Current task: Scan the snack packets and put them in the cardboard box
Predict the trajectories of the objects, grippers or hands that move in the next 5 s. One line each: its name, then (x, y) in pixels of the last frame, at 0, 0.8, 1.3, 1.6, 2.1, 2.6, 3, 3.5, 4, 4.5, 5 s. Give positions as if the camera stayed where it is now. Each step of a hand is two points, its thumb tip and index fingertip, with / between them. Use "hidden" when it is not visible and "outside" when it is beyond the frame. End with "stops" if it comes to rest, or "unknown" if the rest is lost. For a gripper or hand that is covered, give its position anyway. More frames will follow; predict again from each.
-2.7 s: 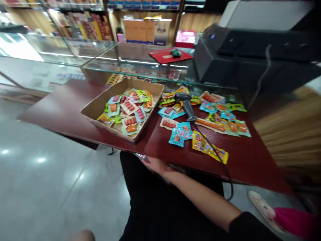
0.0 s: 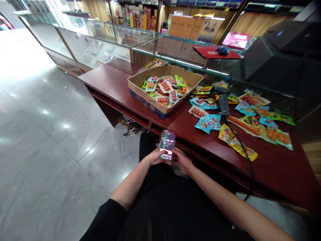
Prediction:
smartphone with green screen lines: (167, 146) (166, 147) (166, 146) (163, 151) (184, 149) (240, 136) (243, 134) (243, 132) (240, 134) stops
left hand: (168, 153)/(170, 150) (159, 141)/(172, 149) (159, 141)/(172, 150) (154, 144)/(169, 154) (170, 139)/(192, 148) (226, 121)/(254, 134) (229, 120)/(256, 133) (227, 119)/(258, 132) (226, 120)/(253, 132) stops
right hand: (172, 150)/(169, 149) (166, 152)/(166, 150) (166, 151)/(166, 151) unknown

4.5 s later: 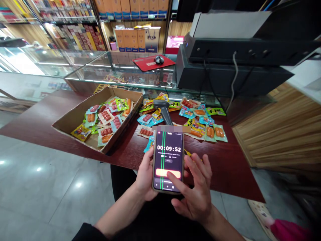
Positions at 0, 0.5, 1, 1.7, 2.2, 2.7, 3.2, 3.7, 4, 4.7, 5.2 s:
smartphone with green screen lines: (169, 161) (167, 161) (167, 162) (164, 162) (163, 162) (164, 161) (164, 162) (164, 162) (164, 163) (162, 161) (155, 160)
left hand: (155, 148)/(178, 153) (155, 148)/(178, 153) (155, 149)/(178, 155) (153, 150)/(175, 155) (152, 150)/(173, 154) (153, 149)/(174, 153) (152, 150)/(174, 154) (152, 150)/(173, 153) (153, 151)/(174, 154) (153, 153)/(173, 158) (147, 153)/(166, 156)
right hand: (174, 201)/(168, 176) (174, 199)/(167, 176) (174, 200)/(167, 176) (170, 197)/(163, 174) (169, 194)/(163, 174) (170, 192)/(163, 173) (171, 202)/(163, 176) (173, 204)/(164, 177) (173, 205)/(165, 177) (173, 203)/(167, 173) (165, 199)/(160, 173)

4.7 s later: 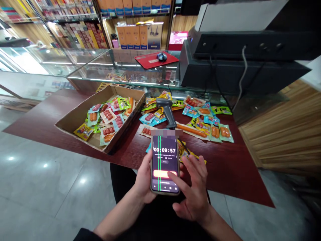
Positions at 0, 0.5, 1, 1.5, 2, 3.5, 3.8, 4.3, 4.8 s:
smartphone with green screen lines: (165, 162) (157, 160) (159, 162) (159, 162) (159, 162) stops
left hand: (156, 154)/(177, 159) (149, 153)/(169, 157) (145, 151)/(170, 155) (144, 151)/(169, 155) (145, 150)/(170, 155) (148, 151)/(172, 155) stops
right hand: (176, 206)/(170, 175) (168, 202)/(163, 175) (168, 202)/(163, 177) (167, 203)/(162, 178) (166, 201)/(160, 178) (168, 197)/(162, 179) (168, 196)/(162, 178) stops

